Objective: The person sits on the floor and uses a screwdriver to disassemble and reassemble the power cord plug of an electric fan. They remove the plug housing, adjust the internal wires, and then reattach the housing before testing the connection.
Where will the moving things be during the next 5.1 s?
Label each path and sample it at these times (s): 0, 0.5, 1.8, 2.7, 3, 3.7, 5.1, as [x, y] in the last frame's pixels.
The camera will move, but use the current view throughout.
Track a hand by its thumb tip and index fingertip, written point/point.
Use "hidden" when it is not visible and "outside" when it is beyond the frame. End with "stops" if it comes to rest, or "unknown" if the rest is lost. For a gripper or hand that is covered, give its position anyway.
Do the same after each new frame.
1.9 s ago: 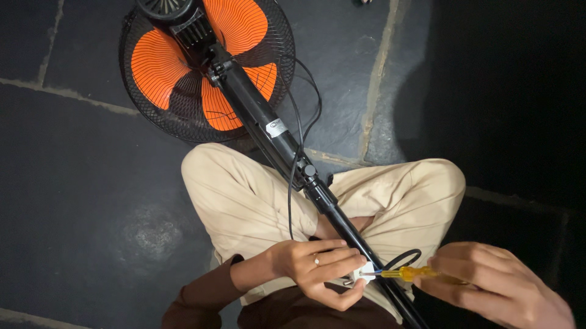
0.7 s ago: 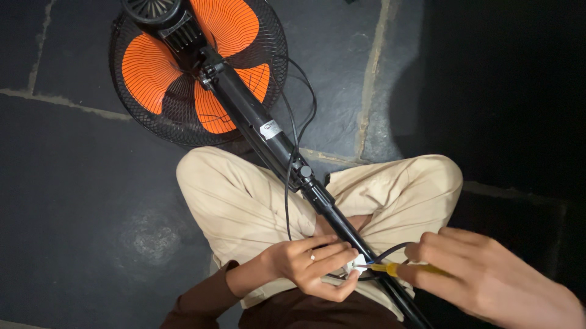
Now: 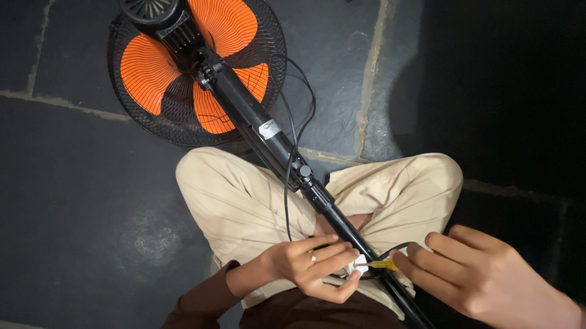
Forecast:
white two-pin plug on black cord: [358, 265] [356, 262] [356, 266] [357, 264] [356, 263] [349, 259] [343, 269]
yellow-handled screwdriver: [390, 264] [385, 265] [389, 267] [385, 268] [376, 265] [371, 253] [370, 266]
left hand: [353, 272]/[354, 271] [351, 268]/[352, 270] [350, 271]/[352, 275] [351, 275]/[351, 272] [349, 272]/[351, 271] [344, 265]/[344, 267] [333, 250]/[333, 251]
right hand: [424, 283]/[410, 266] [421, 287]/[406, 268] [418, 290]/[403, 276] [410, 288]/[394, 268] [395, 273]/[392, 267] [351, 276]/[348, 248] [353, 266]/[346, 255]

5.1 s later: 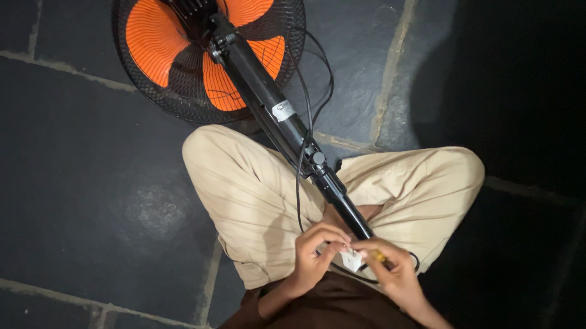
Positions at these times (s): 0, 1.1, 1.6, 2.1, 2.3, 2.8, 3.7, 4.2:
white two-pin plug on black cord: [352, 260] [339, 230] [337, 235] [340, 234] [341, 235] [343, 238] [334, 220] [342, 230]
yellow-handled screwdriver: [378, 257] [382, 249] [391, 257] [386, 255] [386, 254] [387, 254] [414, 240] [395, 249]
left hand: [344, 240]/[344, 241] [333, 238]/[342, 209] [330, 237]/[346, 214] [333, 239]/[346, 215] [335, 238]/[347, 214] [337, 241]/[352, 222] [326, 222]/[338, 199] [338, 236]/[350, 211]
right hand: [361, 256]/[354, 245] [367, 261]/[384, 234] [391, 267]/[372, 247] [389, 262]/[368, 242] [390, 265]/[370, 241] [398, 265]/[371, 241] [411, 251]/[391, 220] [403, 256]/[370, 233]

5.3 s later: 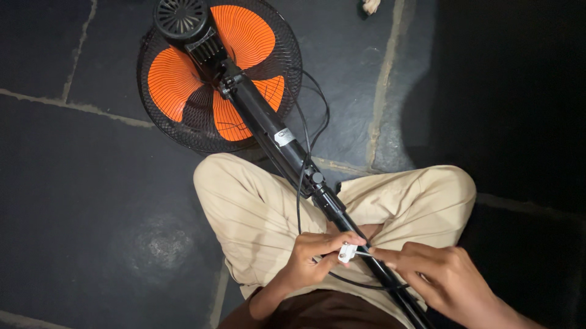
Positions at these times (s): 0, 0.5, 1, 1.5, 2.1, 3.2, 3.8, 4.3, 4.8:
white two-pin plug on black cord: [347, 252] [344, 246] [348, 249] [345, 250] [304, 205] [352, 224] [369, 221] [354, 220] [345, 217]
yellow-handled screwdriver: [377, 256] [399, 261] [395, 264] [399, 263] [331, 250] [381, 224] [396, 224] [403, 233] [393, 239]
left hand: [344, 253]/[357, 239] [340, 247]/[352, 232] [343, 252]/[355, 231] [339, 250]/[353, 235] [300, 208]/[303, 189] [346, 213]/[338, 219] [355, 226]/[350, 227] [339, 217]/[337, 220] [353, 220]/[356, 210]
right hand: [396, 271]/[375, 250] [395, 279]/[373, 248] [402, 273]/[373, 248] [399, 276]/[376, 248] [345, 270]/[328, 250] [358, 229]/[354, 227] [375, 224]/[369, 225] [382, 233]/[375, 230] [367, 237]/[363, 233]

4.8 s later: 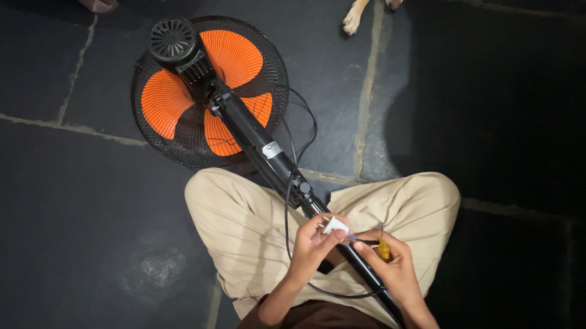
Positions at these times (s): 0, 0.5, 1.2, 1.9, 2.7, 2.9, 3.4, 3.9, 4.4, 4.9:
white two-pin plug on black cord: [336, 227] [337, 231] [337, 239] [334, 244] [343, 233] [348, 234] [354, 229] [344, 221] [282, 179] [313, 193]
yellow-handled screwdriver: [384, 248] [374, 254] [379, 263] [375, 272] [388, 252] [380, 246] [386, 240] [374, 234] [455, 219] [365, 217]
left hand: [343, 230]/[346, 219] [333, 221]/[340, 221] [329, 224]/[337, 230] [322, 232]/[333, 230] [339, 238]/[334, 218] [336, 235]/[333, 227] [334, 227]/[332, 222] [334, 222]/[332, 205] [281, 186]/[276, 178] [307, 195]/[306, 189]
right hand: [358, 246]/[354, 242] [353, 247]/[356, 235] [355, 256]/[359, 244] [351, 269]/[354, 254] [360, 253]/[365, 227] [352, 245]/[357, 231] [359, 239]/[361, 231] [348, 233]/[351, 223] [431, 209]/[433, 199] [343, 216]/[342, 216]

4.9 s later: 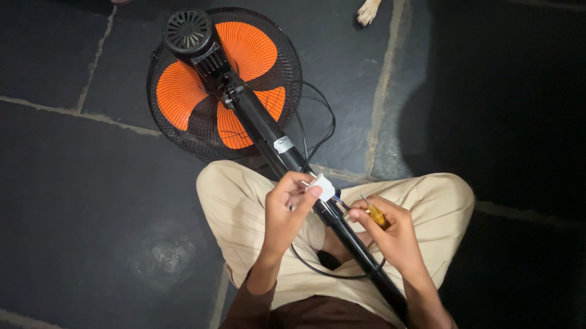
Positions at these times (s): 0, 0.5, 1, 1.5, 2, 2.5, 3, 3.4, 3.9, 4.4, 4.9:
white two-pin plug on black cord: [322, 188] [311, 190] [219, 203] [229, 200] [284, 194] [251, 172] [258, 170] [257, 167] [256, 167] [273, 191] [246, 172]
yellow-handled screwdriver: [375, 214] [379, 215] [371, 147] [360, 143] [354, 159] [354, 159] [354, 159] [354, 159] [354, 159] [354, 159] [328, 147]
black pedestal fan with orange blades: [246, 106] [246, 106] [246, 106] [246, 106] [246, 106] [238, 112] [235, 114] [238, 115] [242, 115] [266, 146] [252, 136]
left hand: [317, 190]/[316, 184] [303, 190]/[307, 180] [207, 202]/[223, 197] [218, 199]/[233, 193] [273, 188]/[287, 186] [241, 169]/[255, 172] [252, 167]/[260, 167] [251, 164]/[261, 166] [249, 162]/[260, 168] [271, 183]/[273, 188] [241, 163]/[246, 166]
right hand: [353, 213]/[351, 212] [360, 214]/[361, 199] [374, 148]/[375, 139] [353, 147]/[363, 138] [301, 164]/[303, 159] [301, 189]/[316, 181] [301, 194]/[307, 185] [300, 193]/[315, 184] [312, 232]/[321, 209] [338, 276]/[343, 244] [337, 140]/[352, 136]

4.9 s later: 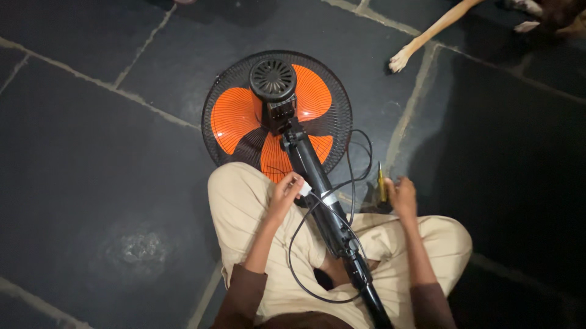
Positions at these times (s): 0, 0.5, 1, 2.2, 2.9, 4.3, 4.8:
white two-pin plug on black cord: [304, 188] [277, 179] [295, 177] [291, 175] [291, 174] [289, 172] [291, 169]
yellow-handled screwdriver: [382, 185] [395, 173] [403, 240] [358, 254] [356, 253] [396, 167] [396, 167]
black pedestal fan with orange blades: [300, 153] [300, 153] [300, 153] [300, 153] [300, 153] [300, 153] [300, 140]
left hand: [302, 180]/[305, 183] [273, 167]/[282, 176] [296, 166]/[296, 178] [292, 162]/[293, 176] [290, 161]/[292, 175] [286, 160]/[291, 173] [285, 163]/[295, 168]
right hand: [383, 176]/[396, 175] [394, 176]/[394, 173] [400, 245]/[404, 238] [353, 255]/[362, 248] [349, 251]/[360, 245] [385, 192]/[387, 194] [341, 273]/[362, 246]

